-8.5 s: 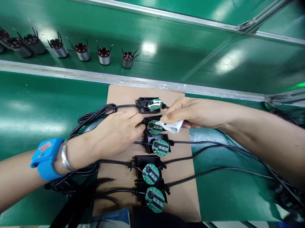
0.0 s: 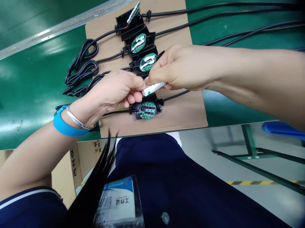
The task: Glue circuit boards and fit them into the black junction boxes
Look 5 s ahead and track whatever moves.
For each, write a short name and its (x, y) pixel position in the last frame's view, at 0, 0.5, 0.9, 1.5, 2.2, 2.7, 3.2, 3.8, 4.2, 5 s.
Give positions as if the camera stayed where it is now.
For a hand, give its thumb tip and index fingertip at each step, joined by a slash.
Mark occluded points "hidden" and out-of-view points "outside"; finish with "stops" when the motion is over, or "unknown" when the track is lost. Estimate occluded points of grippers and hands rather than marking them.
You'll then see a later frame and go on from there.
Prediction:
white glue tube: (153, 89) (147, 85) (146, 79) (146, 102) (142, 104) (148, 103) (152, 100) (145, 101) (141, 102) (124, 119)
left hand: (144, 91)/(147, 90) (139, 87)/(140, 86) (137, 82)/(136, 84) (139, 102)/(137, 107) (135, 103)/(134, 105) (142, 102)/(142, 104) (143, 99)/(143, 99) (137, 100)/(137, 102) (134, 101)/(132, 104) (122, 130)/(121, 122)
right hand: (149, 83)/(164, 83) (139, 78)/(155, 81) (142, 74)/(158, 71) (139, 98)/(151, 103) (136, 99)/(147, 100) (144, 96)/(158, 96) (145, 94)/(164, 89) (140, 94)/(148, 97) (131, 97)/(143, 98) (127, 133)/(130, 131)

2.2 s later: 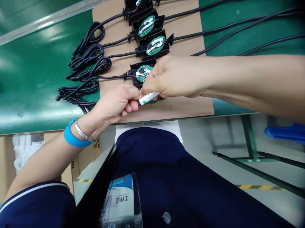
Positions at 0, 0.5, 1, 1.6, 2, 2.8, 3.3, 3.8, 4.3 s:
white glue tube: (149, 98) (159, 96) (164, 93) (154, 94) (149, 93) hidden hidden (148, 73) (139, 81)
left hand: (141, 97)/(140, 99) (149, 96)/(148, 98) (150, 92)/(150, 93) (143, 93)/(143, 96) (140, 95)/(138, 97) (127, 124)/(126, 116) (108, 119)/(109, 115) (121, 113)/(123, 107) (122, 114)/(126, 107)
right hand: (142, 92)/(155, 94) (151, 89)/(169, 89) (153, 87)/(177, 81) (147, 87)/(156, 90) (136, 90)/(149, 92) (134, 127)/(138, 125) (126, 140)/(113, 137) (150, 75)/(172, 78) (145, 84)/(166, 82)

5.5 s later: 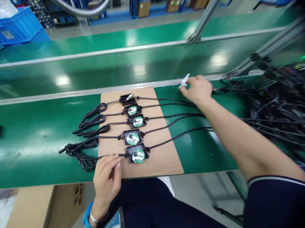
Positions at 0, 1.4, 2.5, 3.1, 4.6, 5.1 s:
white glue tube: (184, 82) (183, 90) stops
left hand: (116, 164)/(120, 160) (127, 160)/(127, 161) (125, 161)/(128, 165) (130, 163)/(136, 155) (139, 167)/(147, 155) (134, 169)/(143, 157)
right hand: (180, 88)/(187, 84) (154, 154)/(145, 155) (149, 155)/(140, 154) (153, 161)/(140, 150) (154, 154)/(148, 150) (152, 155)/(149, 152)

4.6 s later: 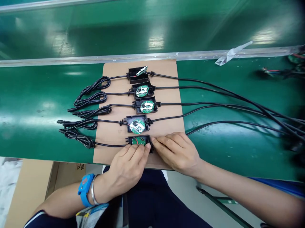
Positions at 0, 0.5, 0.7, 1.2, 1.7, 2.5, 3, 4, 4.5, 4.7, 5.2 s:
black junction box with round green circuit board: (139, 142) (140, 143) (140, 145) (139, 150) (143, 150) (137, 149) (140, 141) (139, 146) stops
left hand: (138, 158)/(149, 146) (132, 158)/(144, 146) (137, 158)/(144, 147) (116, 141)/(119, 149) (144, 158)/(143, 163) (126, 161)/(131, 157) (142, 161)/(149, 144) (117, 126)/(119, 126) (120, 125)/(121, 125) (120, 128)/(121, 128) (119, 128)/(123, 128)
right hand: (157, 145)/(151, 141) (155, 146)/(152, 143) (152, 153)/(146, 149) (150, 163)/(143, 165) (145, 170)/(140, 172) (157, 148)/(153, 149) (156, 143)/(154, 146) (172, 134)/(149, 130) (151, 129)/(139, 125) (147, 130)/(137, 125) (147, 130)/(136, 125)

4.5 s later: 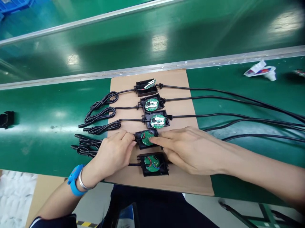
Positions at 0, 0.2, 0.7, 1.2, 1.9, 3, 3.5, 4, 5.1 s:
black junction box with round green circuit board: (148, 138) (147, 138) (147, 140) (147, 142) (151, 141) (151, 140) (151, 140) (153, 142) (150, 145)
left hand: (132, 142)/(133, 142) (132, 145)/(133, 145) (131, 146)/(134, 144) (132, 145)/(134, 142) (143, 151)/(145, 154) (145, 155)/(159, 146) (143, 153)/(157, 140) (144, 156)/(156, 143) (137, 125)/(139, 118)
right hand: (166, 147)/(151, 142) (161, 147)/(150, 141) (161, 148)/(148, 141) (161, 149)/(150, 144) (168, 149)/(174, 156) (167, 141)/(169, 149) (167, 142)/(164, 145) (167, 141)/(164, 145) (176, 130)/(169, 125)

